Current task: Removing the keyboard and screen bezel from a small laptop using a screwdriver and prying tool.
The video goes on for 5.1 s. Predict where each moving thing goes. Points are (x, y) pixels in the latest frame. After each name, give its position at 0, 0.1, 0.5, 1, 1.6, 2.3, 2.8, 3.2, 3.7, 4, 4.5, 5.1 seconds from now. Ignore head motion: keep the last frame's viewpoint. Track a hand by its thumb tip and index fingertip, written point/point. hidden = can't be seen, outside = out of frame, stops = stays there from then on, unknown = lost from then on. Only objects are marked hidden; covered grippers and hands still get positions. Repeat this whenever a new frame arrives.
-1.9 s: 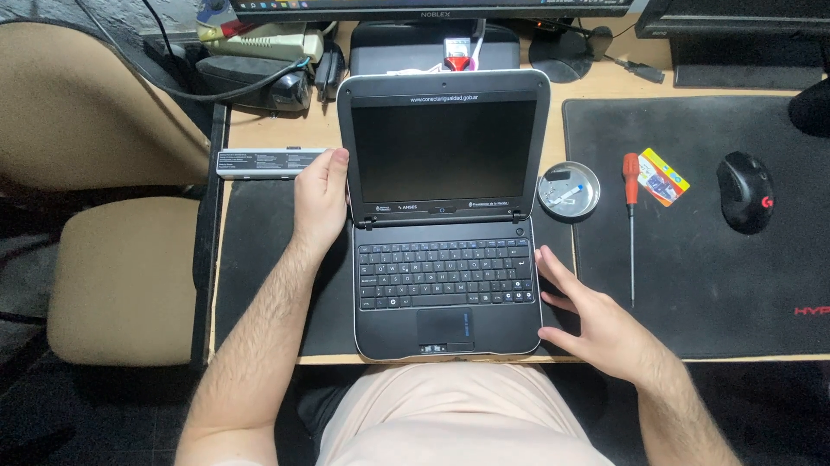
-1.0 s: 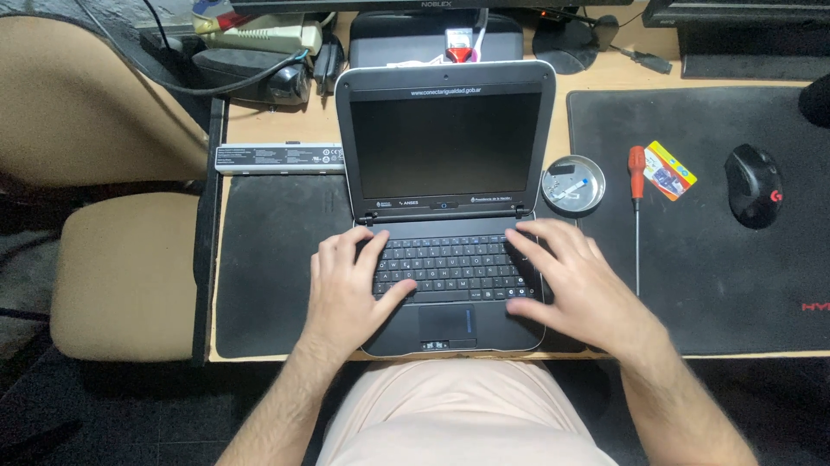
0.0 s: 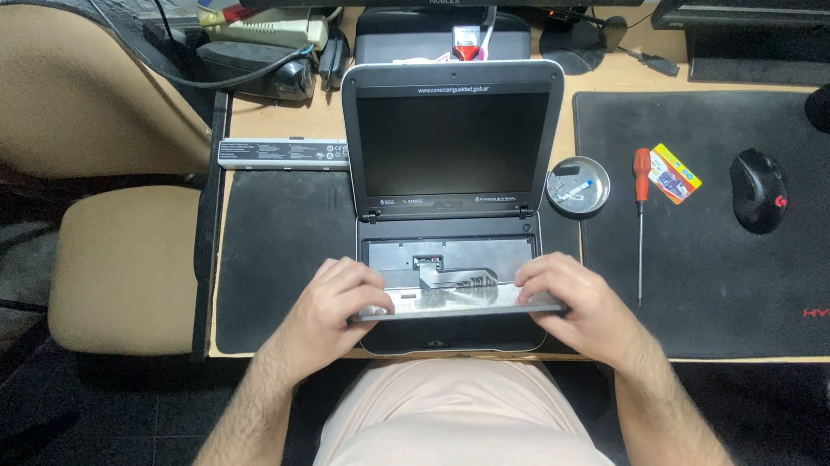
black laptop keyboard: (454, 304) (454, 313) (450, 313) (451, 310) (453, 313) (454, 313) (452, 317) (453, 313) (395, 291) (305, 284) (289, 255) (289, 260)
left hand: (383, 315)/(391, 308) (388, 333)/(392, 323) (399, 358)/(401, 308) (436, 356)/(430, 286) (434, 355)/(428, 294) (436, 357)/(432, 294) (434, 372)/(427, 290) (425, 349)/(432, 291) (371, 345)/(351, 304) (310, 331)/(267, 310) (319, 284)/(259, 253) (414, 265)/(352, 213)
right hand: (530, 312)/(520, 302) (524, 328)/(519, 320) (504, 353)/(507, 319) (466, 264)/(453, 257) (435, 265)/(426, 263) (438, 251)/(436, 255) (478, 327)/(476, 294) (497, 348)/(472, 296) (488, 315)/(484, 262) (490, 281)/(485, 262) (495, 268)/(493, 264) (506, 317)/(511, 277)

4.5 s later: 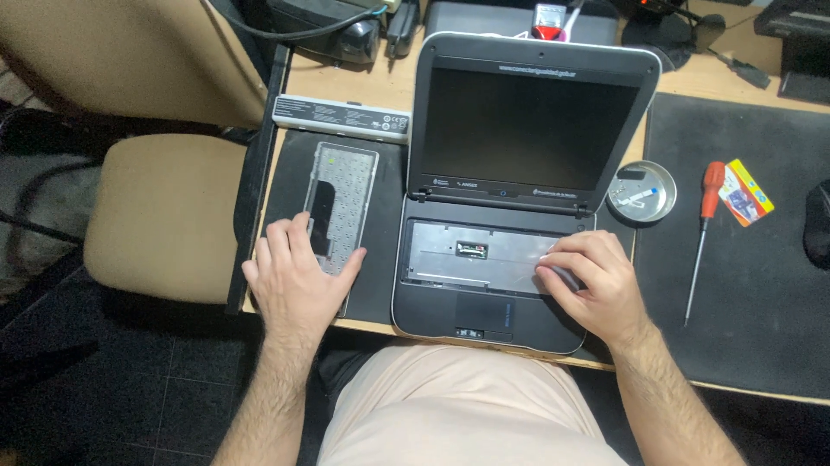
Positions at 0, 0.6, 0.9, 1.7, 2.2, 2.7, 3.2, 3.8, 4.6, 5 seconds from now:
silver metal cover plate: (495, 259) (495, 259) (495, 259) (509, 260) (510, 261) (501, 266) (500, 298) (450, 305) (319, 229) (320, 229)
left hand: (359, 256)/(305, 217) (458, 251)/(401, 189) (450, 244)/(403, 188) (454, 245)/(439, 191) (454, 244)/(442, 201) (428, 245)/(430, 228) (414, 291)/(425, 270) (408, 311)/(425, 276) (298, 258)/(285, 231) (305, 253)/(291, 235)
right hand: (541, 266)/(540, 262) (545, 317)/(556, 278) (539, 318)/(553, 275) (537, 361)/(537, 290) (549, 327)/(552, 274) (558, 289)/(570, 251) (573, 292)/(565, 272) (535, 272)/(526, 281) (494, 244)/(487, 239) (493, 247)/(484, 243)

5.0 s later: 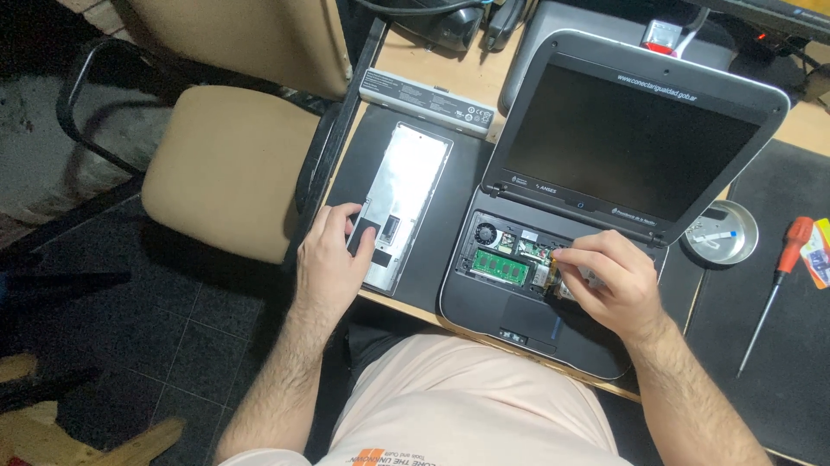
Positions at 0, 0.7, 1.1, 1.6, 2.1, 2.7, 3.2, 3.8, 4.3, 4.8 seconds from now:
black laptop keyboard: hidden (390, 193) (368, 193) (375, 193) (372, 190) (373, 190) (374, 192) (368, 189) (368, 193) (367, 196)
silver metal cover plate: (398, 208) (396, 186) hidden hidden hidden hidden hidden hidden hidden hidden
left hand: (368, 229)/(358, 208) (375, 228)/(378, 202) (319, 210)/(337, 183) (393, 227)/(364, 183) (391, 216)/(366, 180) (395, 216)/(372, 180) (400, 214)/(376, 178) (392, 211)/(371, 174) (430, 222)/(410, 183) (498, 214)/(484, 169)
right hand: (559, 259)/(553, 254) (559, 263)/(551, 256) (560, 262)/(552, 255) (558, 261)/(551, 255) (558, 264)/(550, 256) (559, 266)/(552, 258) (557, 266)/(550, 259) (555, 270)/(548, 261) (590, 271)/(581, 264) (760, 311)/(783, 319)

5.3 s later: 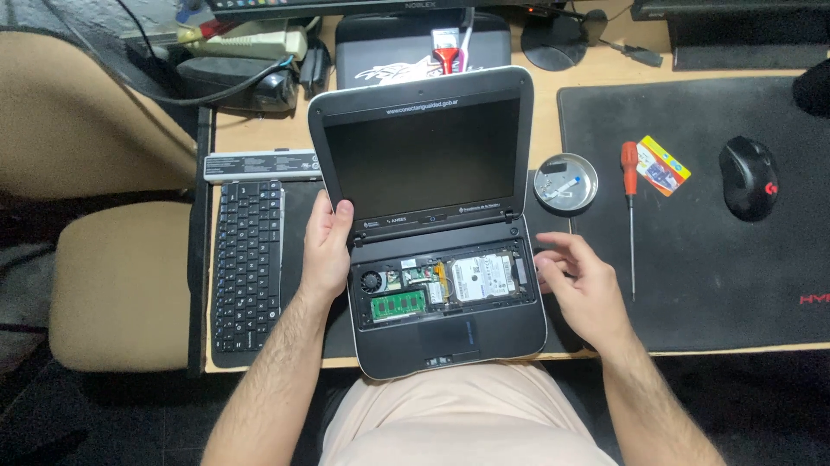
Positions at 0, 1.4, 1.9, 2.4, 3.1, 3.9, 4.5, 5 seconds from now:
small grey laptop: (434, 228) (445, 330) (450, 332) (451, 337) (451, 349) stops
orange-handled screwdriver: (630, 199) (630, 199) (630, 199) (630, 199) (630, 199) (692, 176) (579, 179) (571, 185)
left hand: (346, 201)/(355, 204) (360, 295)/(361, 290) (357, 292)/(346, 309) (392, 249)/(405, 227) (429, 233)/(429, 228) (475, 236)/(477, 219) (480, 222)/(473, 220) (479, 221)/(474, 220)
right hand: (542, 262)/(537, 242) (549, 355)/(538, 350) (552, 368)/(532, 337) (590, 384)/(574, 349) outside (660, 201)/(672, 204) (552, 195)/(558, 189) (543, 202)/(553, 192)

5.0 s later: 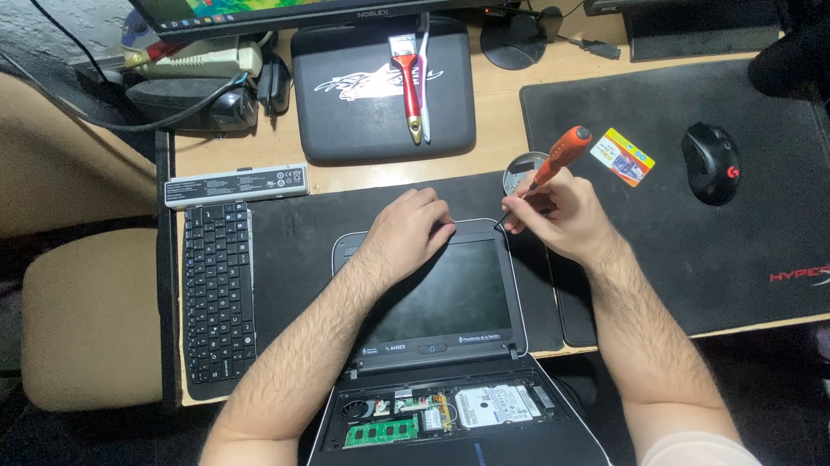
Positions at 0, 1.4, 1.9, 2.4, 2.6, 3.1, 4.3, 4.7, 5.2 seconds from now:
small grey laptop: (434, 357) (434, 358) (434, 358) (433, 358) (433, 359) (432, 359) (461, 367) (473, 366) (473, 364)
orange-handled screwdriver: (534, 184) (527, 174) (512, 179) (523, 164) (556, 145) (620, 100) (394, 172) (388, 180) (388, 184)
left hand: (450, 226)/(444, 225) (456, 234)/(457, 220) (455, 234)/(457, 220) (454, 236)/(458, 221) (436, 234)/(442, 220) (384, 222)/(383, 218) (364, 263)/(370, 240) (380, 253)/(384, 236) (388, 262)/(388, 234)
right hand: (509, 202)/(517, 192) (505, 214)/(505, 187) (505, 209)/(496, 193) (514, 190)/(486, 187) (535, 172)/(510, 172) (556, 158)/(548, 158) (384, 209)/(382, 229) (382, 215)/(378, 217) (382, 218)/(379, 218)

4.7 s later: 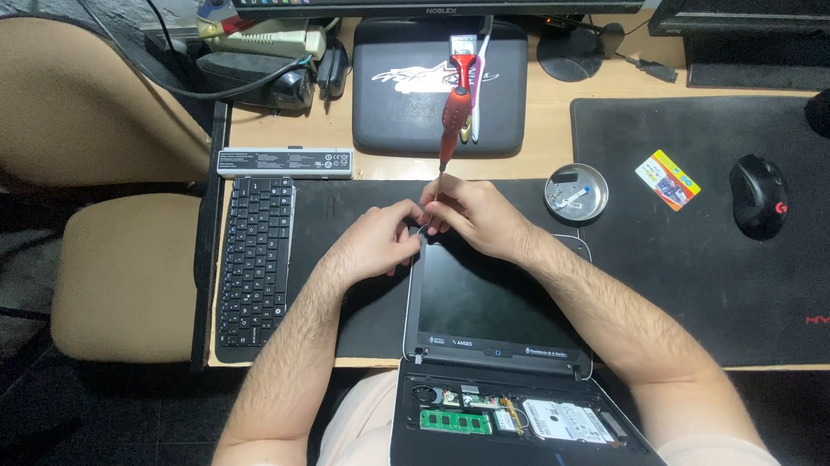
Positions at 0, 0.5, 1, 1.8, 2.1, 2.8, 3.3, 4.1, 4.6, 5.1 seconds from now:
small grey laptop: (497, 364) (497, 362) (489, 350) (485, 343) stops
orange-handled screwdriver: (442, 168) (442, 174) (402, 178) (413, 171) (410, 171) (410, 179) stops
left hand: (418, 241)/(423, 226) (426, 251)/(427, 224) (408, 240)/(410, 221) (403, 213)/(414, 211) (403, 213)/(415, 211) (411, 206)/(422, 207) (415, 205)/(416, 208) (423, 212)/(410, 208) (426, 209)/(405, 209) (413, 210)/(406, 210)
right hand: (429, 203)/(423, 205) (427, 206)/(423, 206) (402, 210)/(398, 211) (401, 204)/(399, 199) (403, 183)/(402, 175) (408, 188)/(406, 188) (401, 194)/(393, 179) (395, 194)/(386, 191) (400, 197)/(393, 191) (399, 200)/(388, 189)

